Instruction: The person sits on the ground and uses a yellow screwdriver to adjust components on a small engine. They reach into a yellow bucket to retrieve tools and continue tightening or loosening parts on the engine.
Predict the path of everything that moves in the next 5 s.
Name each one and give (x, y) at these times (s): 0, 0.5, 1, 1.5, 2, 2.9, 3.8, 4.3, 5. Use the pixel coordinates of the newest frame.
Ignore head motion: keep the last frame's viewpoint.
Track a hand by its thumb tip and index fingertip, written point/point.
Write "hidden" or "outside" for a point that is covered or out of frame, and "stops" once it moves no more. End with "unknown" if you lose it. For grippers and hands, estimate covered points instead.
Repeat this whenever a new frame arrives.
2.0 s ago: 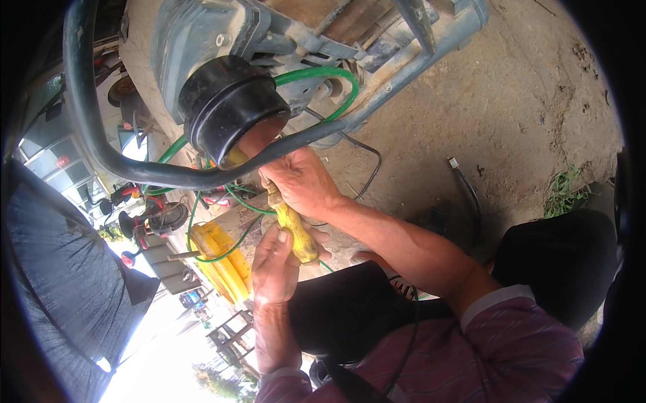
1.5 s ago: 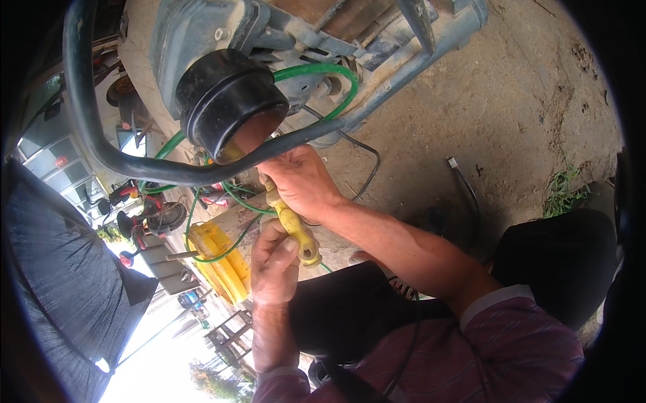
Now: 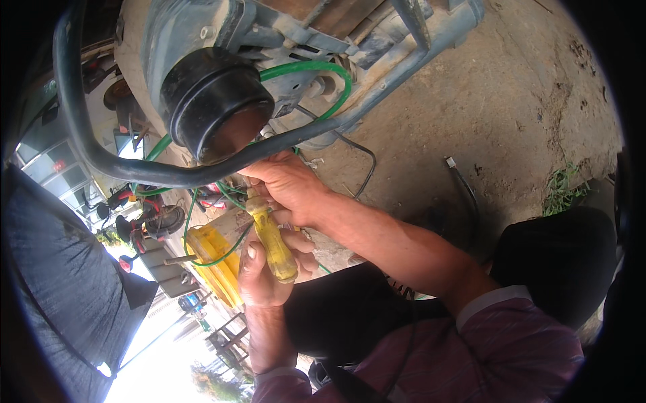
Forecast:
yellow-handled screwdriver: (265, 228) (276, 220) (290, 229) (339, 226) (384, 222) stops
left hand: (251, 249)/(283, 213) (269, 243)/(273, 214) (296, 250)/(294, 234) (239, 174)/(229, 161) (248, 109)/(241, 94) (218, 93)/(211, 82) (230, 111)/(222, 92) (220, 104)/(210, 87) (222, 116)/(208, 82)
right hand: (231, 159)/(240, 166) (239, 148)/(246, 155) (261, 131)/(261, 121) (261, 129)/(261, 126) (285, 159)/(288, 161) (247, 140)/(254, 109) (249, 108)/(252, 93) (246, 107)/(249, 97) (245, 108)/(248, 98)

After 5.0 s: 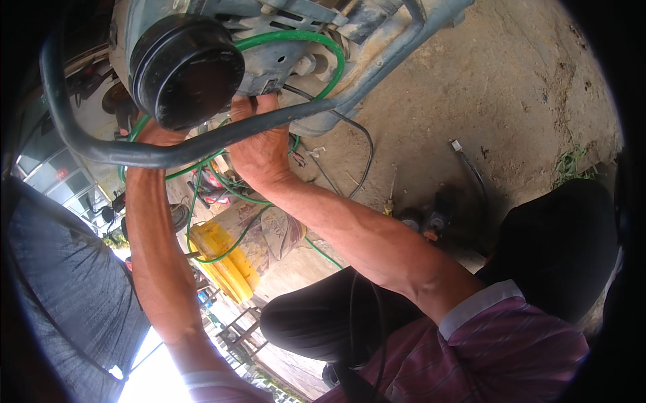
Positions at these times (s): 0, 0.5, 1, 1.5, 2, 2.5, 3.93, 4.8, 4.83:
left hand: (213, 106)/(198, 73) (214, 100)/(197, 65) (219, 99)/(199, 63) (199, 106)/(191, 95) (203, 116)/(201, 109) (206, 118)/(203, 109) (407, 238)/(404, 230) (397, 217)/(387, 211) (397, 216)/(387, 210)
right hand: (238, 96)/(240, 86) (235, 101)/(239, 97) (231, 96)/(236, 97) (230, 96)/(235, 101) (233, 97)/(236, 96) (232, 101)/(236, 97) (237, 90)/(241, 84) (242, 85)/(245, 81) (242, 84)/(245, 80)

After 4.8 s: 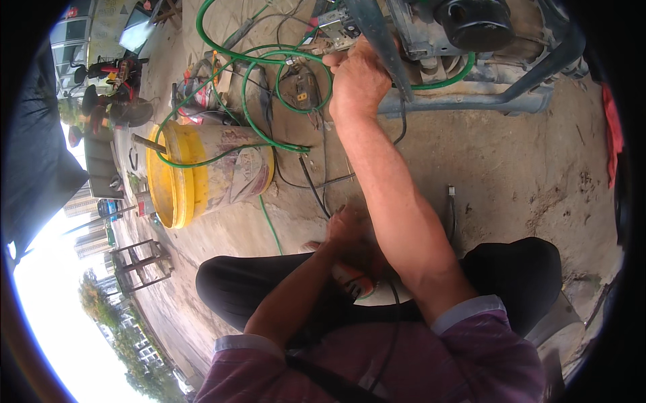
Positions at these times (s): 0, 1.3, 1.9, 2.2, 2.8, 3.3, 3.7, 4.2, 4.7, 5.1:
yellow-handled screwdriver: hidden (364, 143) (358, 133) (360, 130) (352, 120) (342, 122) (347, 122) (338, 120) (338, 118) (342, 114)
left hand: (364, 220)/(357, 210) (325, 144)/(352, 153) (325, 131)/(351, 140) (324, 128)/(351, 138) (347, 141)/(326, 122) (349, 154)/(315, 124) (363, 164)/(318, 124) (331, 160)/(311, 131) (336, 155)/(303, 126) (329, 164)/(313, 132)
right hand: (371, 29)/(363, 27) (355, 40)/(365, 29) (356, 37)/(363, 31) (353, 38)/(359, 33) (370, 32)/(365, 33) stops

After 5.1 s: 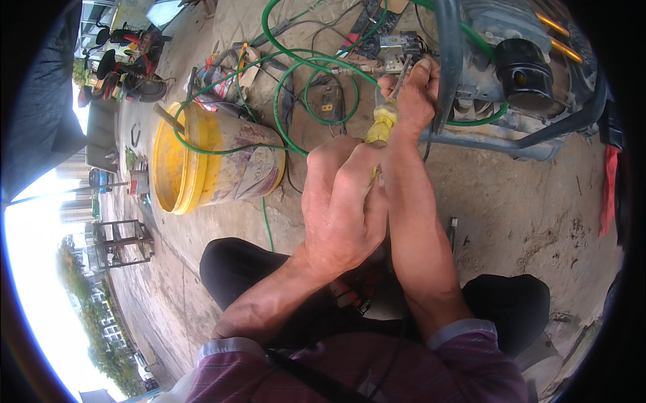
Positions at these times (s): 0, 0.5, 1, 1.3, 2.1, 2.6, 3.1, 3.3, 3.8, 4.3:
yellow-handled screwdriver: (378, 133) (371, 133) (376, 129) (368, 136) (378, 139) (359, 132) (350, 141) (339, 129) (339, 135) (333, 123)
left hand: (370, 178)/(373, 145) (366, 178)/(375, 143) (369, 174)/(366, 135) (381, 171)/(364, 132) (384, 157)/(365, 124) (361, 146)/(356, 141) (338, 121)/(359, 135) (342, 135)/(336, 132) (328, 118)/(330, 122) (332, 132)/(327, 127)
right hand: (416, 61)/(416, 58) (418, 60)/(417, 58) (417, 60)/(417, 59) (417, 61)/(417, 59) (413, 61)/(412, 58) (405, 61)/(397, 61) (389, 60)/(391, 62) (386, 59)/(388, 64) (382, 57)/(387, 64) (386, 57)/(392, 64)

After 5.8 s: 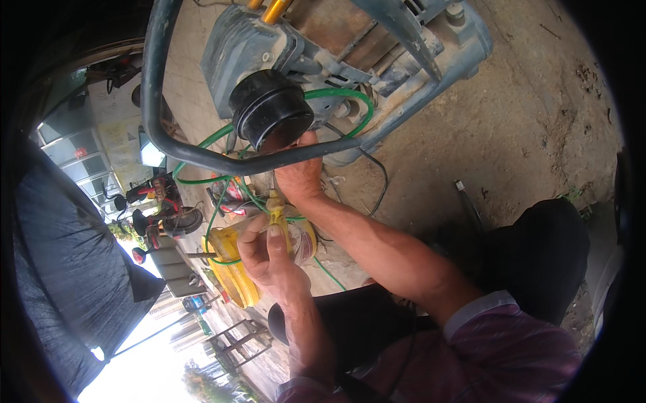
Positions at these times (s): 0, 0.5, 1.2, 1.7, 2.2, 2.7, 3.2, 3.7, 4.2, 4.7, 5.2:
yellow-handled screwdriver: (277, 216) (279, 216) (278, 215) (284, 219) (285, 220) (283, 219) (281, 209) (295, 207) (303, 213) (306, 211) (302, 215)
left hand: (273, 230)/(262, 220) (288, 224)/(273, 213) (287, 221)/(275, 215) (275, 224)/(284, 210) (271, 222)/(283, 205) (268, 220)/(292, 203) (284, 218)/(276, 207) (296, 212)/(289, 199) (295, 206)/(297, 189) (287, 204)/(301, 185) (279, 199)/(300, 180)
right hand: (268, 139)/(274, 133) (268, 141)/(272, 133) (268, 135)/(278, 137) (273, 135)/(276, 132) (268, 140)/(272, 136) (271, 145)/(275, 133) (270, 148)/(273, 143) (303, 173)/(300, 161) (310, 197)/(317, 217) (321, 242)/(316, 249) (323, 236)/(316, 244)

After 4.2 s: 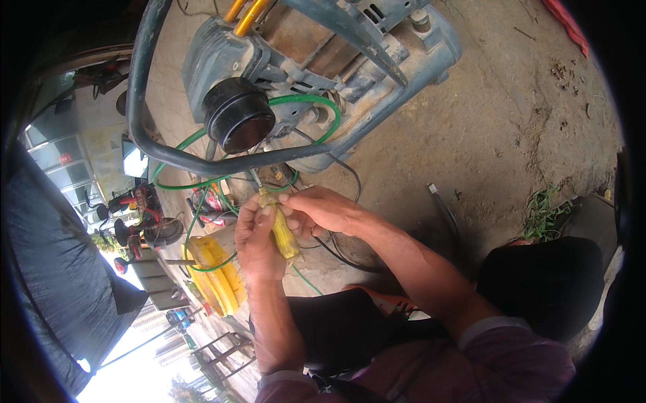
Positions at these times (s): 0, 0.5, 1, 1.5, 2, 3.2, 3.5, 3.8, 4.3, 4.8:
left hand: (267, 209)/(269, 193) (259, 206)/(273, 189) (252, 202)/(272, 184) (254, 198)/(276, 180) (247, 196)/(273, 176) (259, 195)/(268, 176) (258, 195)/(266, 176) (265, 196)/(267, 178) stops
right hand: (282, 201)/(290, 221) (291, 242)/(288, 251) (294, 237)/(288, 246) (279, 236)/(272, 236) (291, 233)/(291, 242) (286, 238)/(291, 236) (292, 228)/(291, 237) (282, 234)/(285, 236) (279, 248)/(278, 233) (283, 242)/(284, 237)

